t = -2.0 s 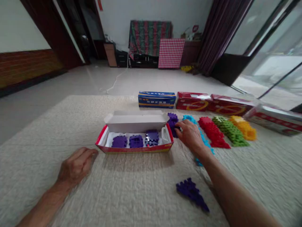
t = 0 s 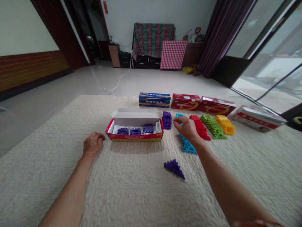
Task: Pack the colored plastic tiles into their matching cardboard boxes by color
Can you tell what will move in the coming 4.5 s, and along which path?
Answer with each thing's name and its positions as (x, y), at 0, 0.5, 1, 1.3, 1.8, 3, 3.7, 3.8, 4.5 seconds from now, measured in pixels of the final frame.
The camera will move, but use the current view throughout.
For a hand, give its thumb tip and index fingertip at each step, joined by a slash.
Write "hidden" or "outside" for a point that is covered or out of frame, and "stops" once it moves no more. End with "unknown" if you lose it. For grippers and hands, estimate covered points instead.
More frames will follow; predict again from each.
purple square window tile: hidden hidden (168, 124) (169, 125) (169, 132) (126, 128) (123, 131) stops
left hand: (99, 138)/(104, 139) (101, 137)/(105, 139) (102, 137)/(105, 138) (101, 136)/(103, 137) (101, 136)/(104, 137) (102, 136)/(106, 138) (102, 135)/(106, 133) (103, 134)/(106, 133) (99, 134)/(100, 133)
right hand: (175, 123)/(173, 122) (168, 123)/(168, 121) (171, 123)/(170, 122) (172, 125)/(169, 124) (171, 136)/(168, 133) (125, 130)/(124, 124) (160, 114)/(161, 114) (167, 114)/(167, 114) (166, 126)/(169, 120)

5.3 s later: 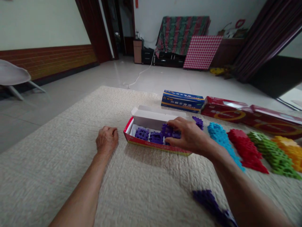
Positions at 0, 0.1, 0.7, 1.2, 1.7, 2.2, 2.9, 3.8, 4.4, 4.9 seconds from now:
purple square window tile: (170, 131) (164, 131) (157, 137) stops
purple square tile with opening: hidden hidden hidden hidden hidden (196, 132) (198, 137) (205, 140) (172, 134) (143, 131)
left hand: (116, 130)/(117, 130) (115, 130)/(117, 130) (115, 130)/(116, 129) (109, 128)/(104, 118) (109, 128)/(109, 123) (109, 128)/(110, 124) (111, 129)/(111, 125) (111, 128)/(112, 125) stops
right hand: (168, 138)/(166, 127) (163, 137)/(161, 128) (187, 124)/(186, 122) (208, 131)/(206, 131) (206, 133)/(202, 127) (198, 132)/(196, 129) (201, 135)/(198, 134) (204, 144)/(202, 134) (173, 137)/(169, 129) (144, 135)/(142, 129)

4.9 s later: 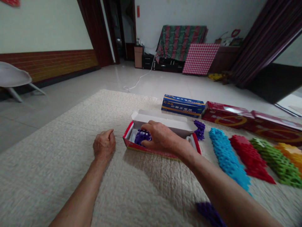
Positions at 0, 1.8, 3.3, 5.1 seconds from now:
purple square tile with arched opening: hidden hidden (192, 130) (202, 161)
right hand: (144, 141)/(142, 134) (213, 133)/(205, 124) (187, 135)/(190, 127) (210, 170)/(206, 162)

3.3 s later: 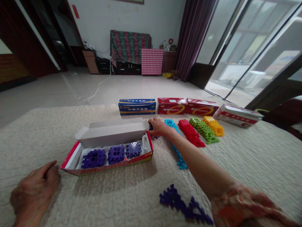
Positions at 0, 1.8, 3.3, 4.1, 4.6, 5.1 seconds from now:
purple square tile with arched opening: (152, 126) (162, 151) (138, 142) (133, 148) stops
solid purple square tile: hidden hidden hidden hidden (159, 133) (161, 157)
right hand: (147, 133)/(149, 124) (166, 158)/(163, 152) (140, 148)/(137, 140) (161, 130)/(160, 129) (158, 135)/(157, 131) (166, 163)/(161, 155)

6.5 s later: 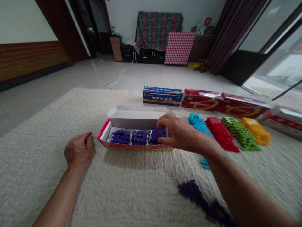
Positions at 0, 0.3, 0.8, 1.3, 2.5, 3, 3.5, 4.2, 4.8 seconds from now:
purple square tile with opening: hidden hidden (182, 127) (181, 128) (179, 126) (142, 132) (140, 137) stops
purple square tile with round hole: hidden hidden hidden hidden hidden hidden (180, 129) (180, 129) (188, 118)
right hand: (162, 137)/(158, 130) (185, 123)/(182, 122) (187, 128)/(183, 122) (184, 130)/(182, 129) (180, 128)/(179, 122) (141, 138)/(139, 133) (183, 119)/(182, 121) (183, 131)/(181, 129) (185, 125)/(184, 113)

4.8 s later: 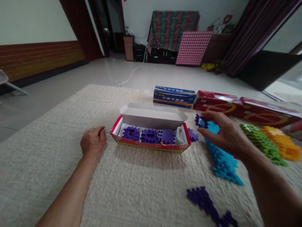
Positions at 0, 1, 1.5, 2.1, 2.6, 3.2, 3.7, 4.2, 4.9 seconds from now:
purple square tile with round hole: (202, 121) (131, 132) stops
solid purple square tile: (193, 134) (193, 134) (193, 134) (192, 135) (188, 126) (150, 135) stops
purple square tile: hidden hidden hidden hidden hidden hidden (191, 136) (192, 137) (171, 131)
right hand: (199, 128)/(198, 116) (135, 126)/(135, 116) (204, 130)/(199, 128) (193, 138)/(190, 133) (190, 133)/(187, 123) (155, 135)/(152, 127) (203, 135)/(196, 130) (193, 141)/(187, 135) (176, 138)/(170, 128)

